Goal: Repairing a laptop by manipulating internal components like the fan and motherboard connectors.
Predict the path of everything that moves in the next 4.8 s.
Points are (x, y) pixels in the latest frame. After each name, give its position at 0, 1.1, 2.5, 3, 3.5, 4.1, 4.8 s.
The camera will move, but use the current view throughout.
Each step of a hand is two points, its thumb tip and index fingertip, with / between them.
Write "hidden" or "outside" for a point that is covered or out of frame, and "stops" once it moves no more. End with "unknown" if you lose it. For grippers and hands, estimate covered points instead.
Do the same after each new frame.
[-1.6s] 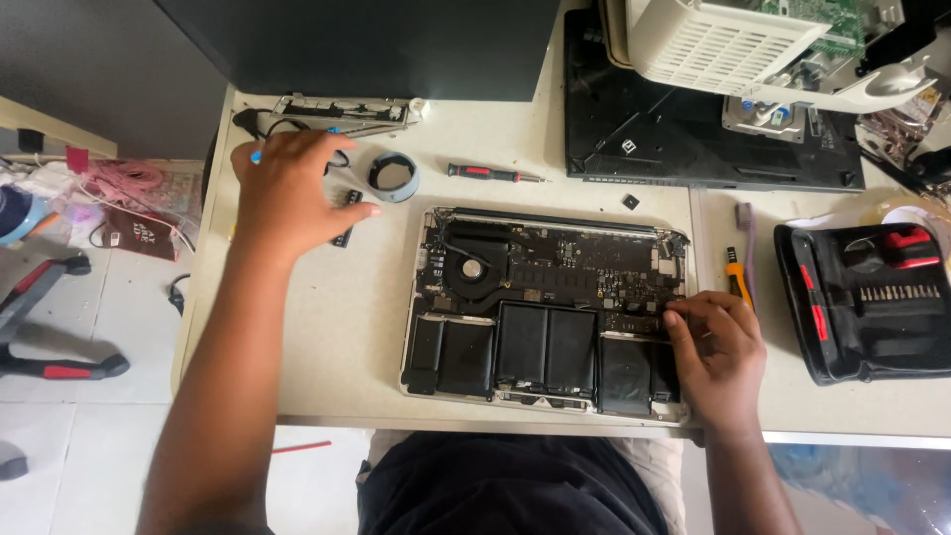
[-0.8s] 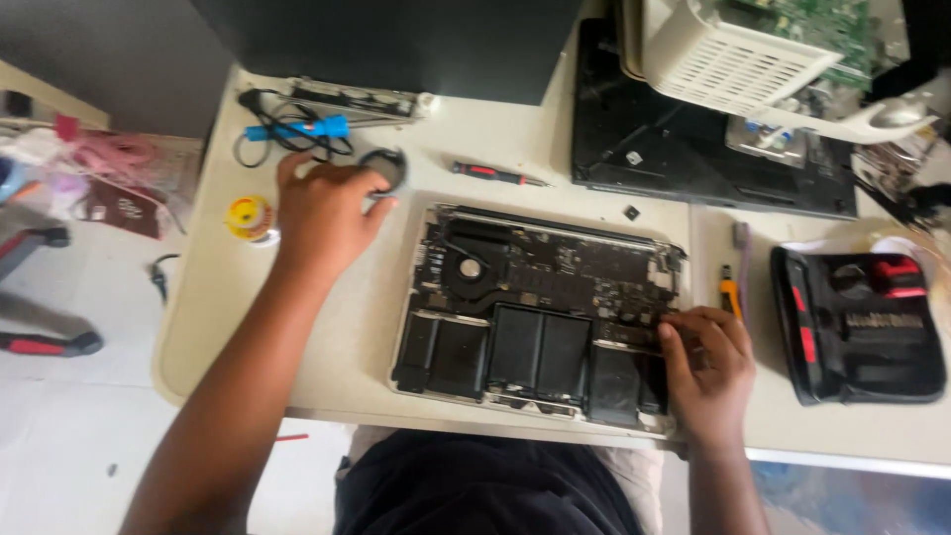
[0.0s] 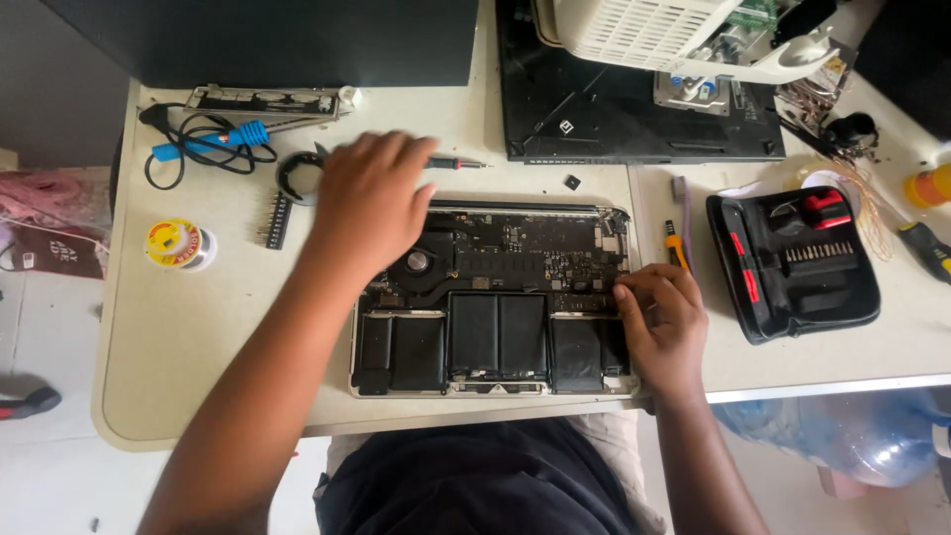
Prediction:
black and red screwdriver: (446, 162) (525, 345) hidden hidden (252, 325) stops
black bit holder strip with bits: (278, 221) (278, 221) (278, 221) (251, 216) (456, 327) (489, 345) (493, 333)
small silver screwdriver bit: (481, 165) (556, 341) (642, 308) (617, 314) (547, 352) (513, 348) hidden
left hand: (418, 194)/(425, 145) (520, 347)/(528, 332) (293, 232)/(254, 231) (256, 228)/(246, 217) (456, 335)/(443, 305) (492, 356)/(488, 328) (494, 344)/(481, 323)
right hand: (618, 285)/(623, 281) (573, 344)/(573, 360) (645, 314)/(645, 310) (622, 327)/(630, 312) (557, 361)/(564, 349) (510, 360)/(510, 350) (520, 356)/(521, 342)

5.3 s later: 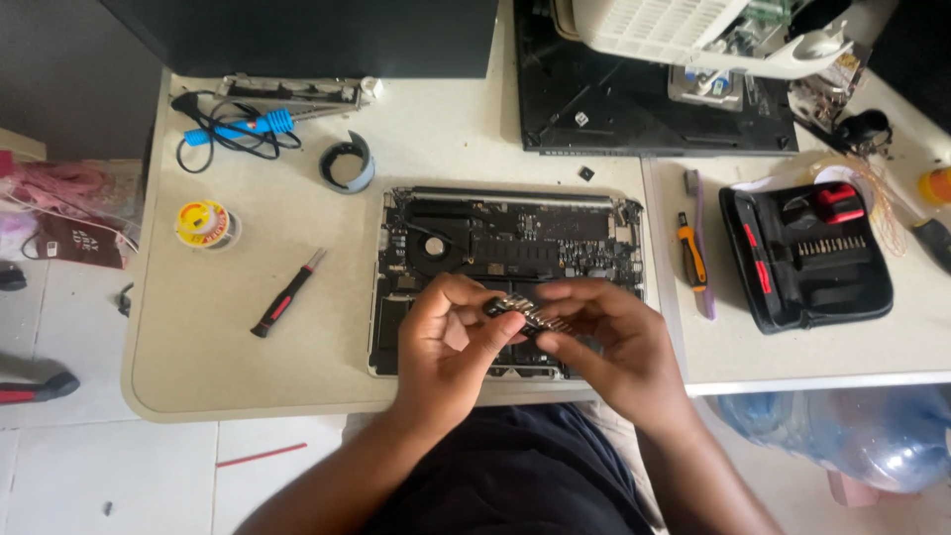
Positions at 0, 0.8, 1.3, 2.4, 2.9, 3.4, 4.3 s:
black bit holder strip with bits: (523, 314) (532, 323) (537, 325) (511, 320) (509, 352) (523, 335) (542, 342)
left hand: (517, 320)/(502, 305) (527, 345)/(520, 298) (529, 346)/(521, 306) (516, 321)/(511, 309) (505, 337)/(506, 338) (518, 343)/(516, 326) (529, 350)/(525, 331)
right hand: (542, 341)/(546, 299) (544, 347)/(551, 305) (552, 344)/(563, 302) (519, 317)/(522, 310) (531, 342)/(529, 338) (537, 338)/(537, 332) (621, 301)/(614, 289)

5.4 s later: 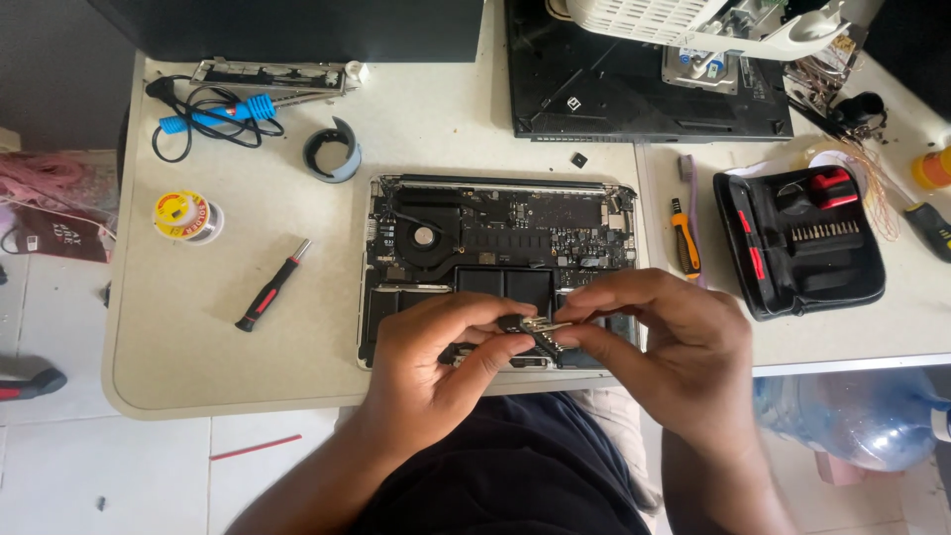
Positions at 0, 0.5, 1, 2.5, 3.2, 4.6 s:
black bit holder strip with bits: (526, 325) (525, 338) (278, 190) stops
left hand: (525, 340)/(527, 313) (518, 351)/(523, 332) (282, 197)/(269, 185) (451, 346)/(422, 271) (460, 369)/(429, 271) (462, 376)/(431, 278)
right hand: (556, 340)/(584, 302) (542, 343)/(550, 268) (618, 331)/(614, 268) (621, 274)/(609, 261) (594, 267)/(591, 254) (588, 270)/(592, 260)

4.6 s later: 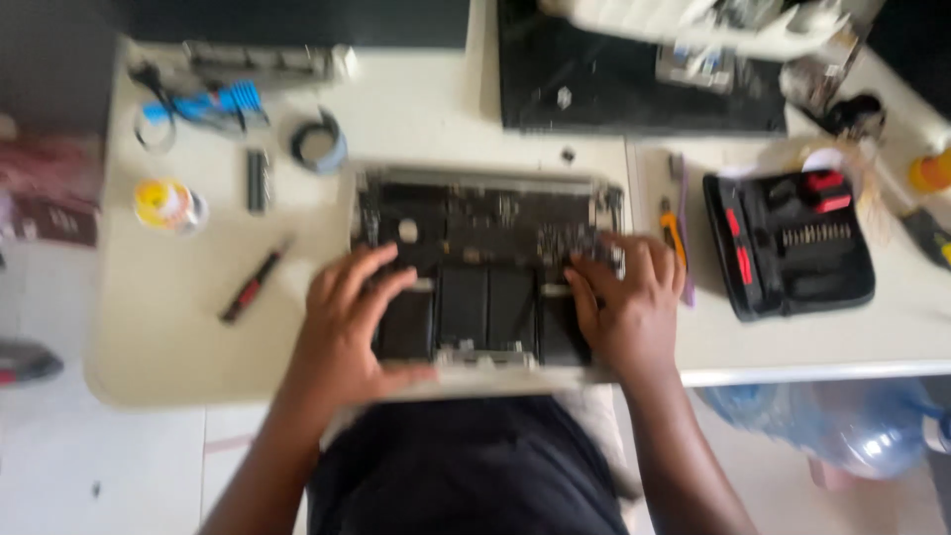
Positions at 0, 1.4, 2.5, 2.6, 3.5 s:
left hand: (439, 376)/(410, 278) (428, 347)/(430, 237) (427, 329)/(431, 275) stops

